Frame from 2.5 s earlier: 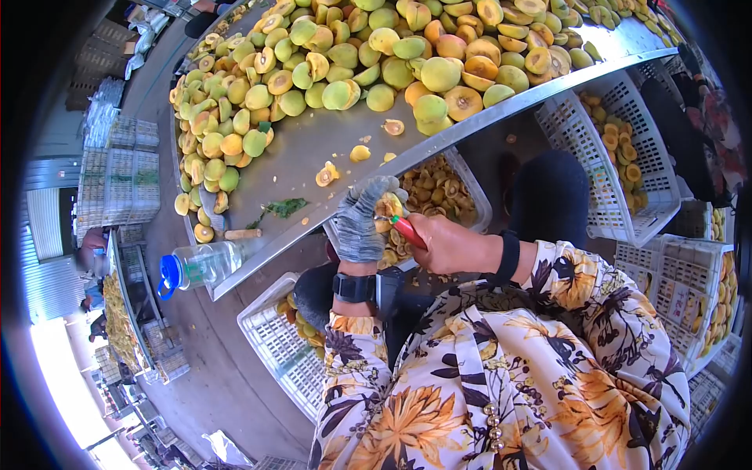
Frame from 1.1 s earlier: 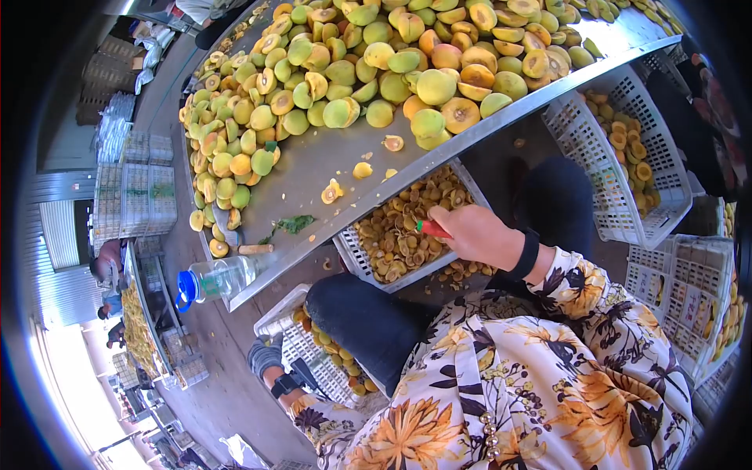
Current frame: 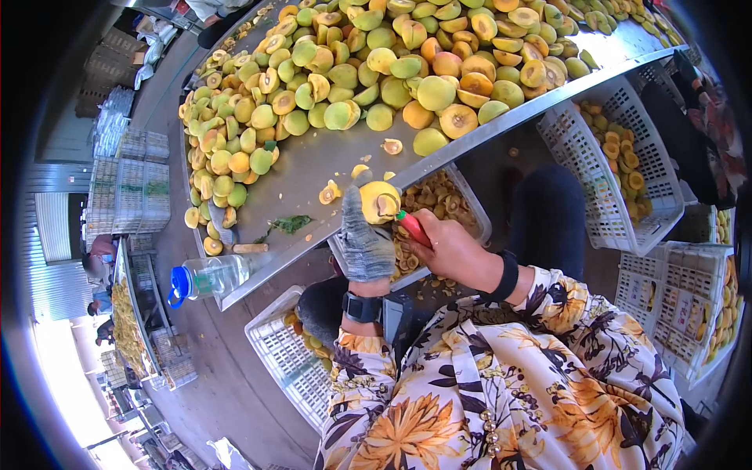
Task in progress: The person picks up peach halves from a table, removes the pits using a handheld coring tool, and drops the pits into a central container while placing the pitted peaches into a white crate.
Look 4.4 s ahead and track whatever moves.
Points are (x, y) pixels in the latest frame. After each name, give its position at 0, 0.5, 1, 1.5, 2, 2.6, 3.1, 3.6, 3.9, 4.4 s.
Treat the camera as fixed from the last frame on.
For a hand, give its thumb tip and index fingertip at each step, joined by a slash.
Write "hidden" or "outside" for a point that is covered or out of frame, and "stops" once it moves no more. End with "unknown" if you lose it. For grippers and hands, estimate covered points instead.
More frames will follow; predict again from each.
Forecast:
red-handled coring tool: (410, 224) (418, 227) (408, 245) (400, 237) (405, 243) (399, 241) (403, 194) (390, 236) (398, 239) (387, 247)
yellow-green peach half: (378, 202) (395, 203) (387, 224) (378, 218) (387, 219) (347, 221) (380, 213) (366, 219) (381, 219) (362, 234)
left hand: (346, 193)/(366, 180) (364, 197)/(384, 188) (362, 190)/(393, 200) (350, 195)/(373, 194) (354, 199)/(382, 192) (314, 203)/(352, 199) (345, 206)/(371, 195) (331, 210)/(351, 196) (356, 206)/(367, 197) (346, 203)/(374, 211)
right hand: (407, 246)/(418, 225) (417, 245)/(427, 228) (417, 266)/(416, 251) (409, 257)/(408, 243) (409, 263)/(411, 248) (400, 249)/(394, 233) (380, 224)/(388, 211) (387, 255)/(399, 238) (402, 258)/(406, 245) (397, 264)/(396, 252)

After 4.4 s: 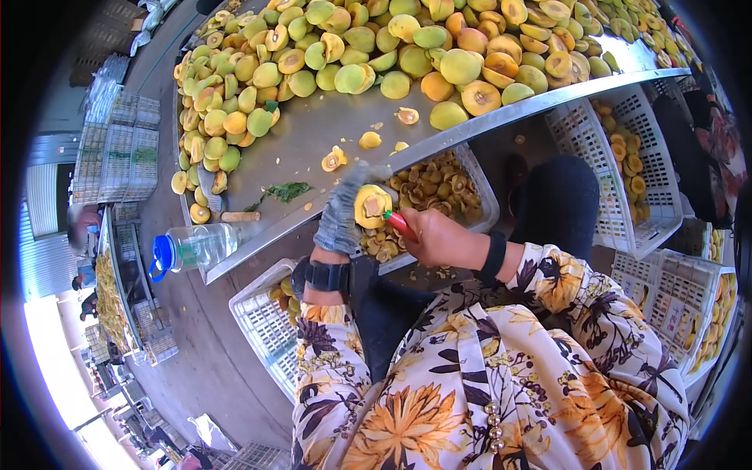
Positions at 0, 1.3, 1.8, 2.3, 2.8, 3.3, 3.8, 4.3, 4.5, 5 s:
red-handled coring tool: (397, 222) (387, 235) (388, 234) (425, 236) (492, 181) (466, 167) (421, 206) (417, 216) (407, 223) (427, 204)
yellow-green peach half: (448, 115) (448, 115) (448, 115) (448, 115) (413, 119) (364, 128) (393, 180) (384, 194) (387, 192) (376, 188)
left hand: (358, 170)/(387, 182) (354, 178)/(378, 189) (337, 176)/(359, 181) (270, 284)/(264, 280) (471, 110)/(452, 97) (326, 114)/(367, 114) (354, 153)/(382, 144) (357, 153)/(394, 154) (353, 170)/(378, 163) (358, 165)/(369, 161)
right hand: (407, 241)/(407, 228) (398, 268)/(390, 262) (391, 268)/(387, 263) (443, 247)/(435, 230) (482, 202)/(494, 154) (457, 190)/(463, 153) (425, 228)/(430, 211) (423, 250)/(418, 246) (416, 254)/(409, 248) (427, 243)/(412, 238)

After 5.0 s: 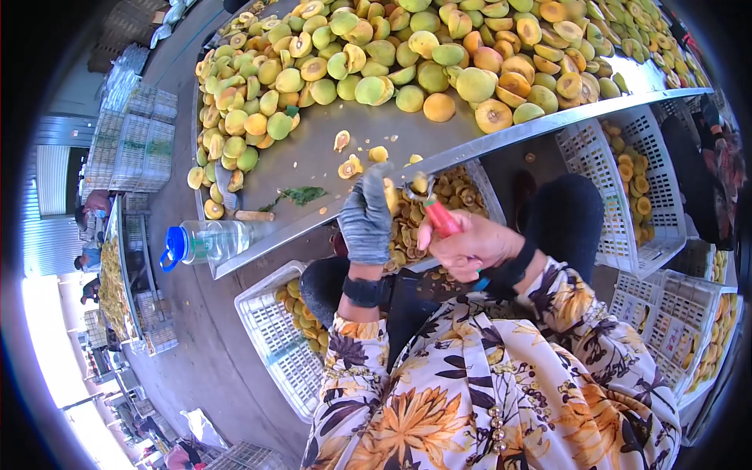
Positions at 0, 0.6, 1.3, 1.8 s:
red-handled coring tool: (438, 214) (440, 218) (456, 193) (448, 210)
orange peach half: (439, 107) (439, 107) (404, 160) (432, 180)
left hand: (375, 174)/(385, 170) (360, 167)/(340, 146) (375, 128)/(414, 139) (399, 150)/(423, 159)
right hand: (437, 250)/(422, 245) (440, 233)/(439, 217) (453, 211)/(455, 192) (452, 231)/(456, 216)

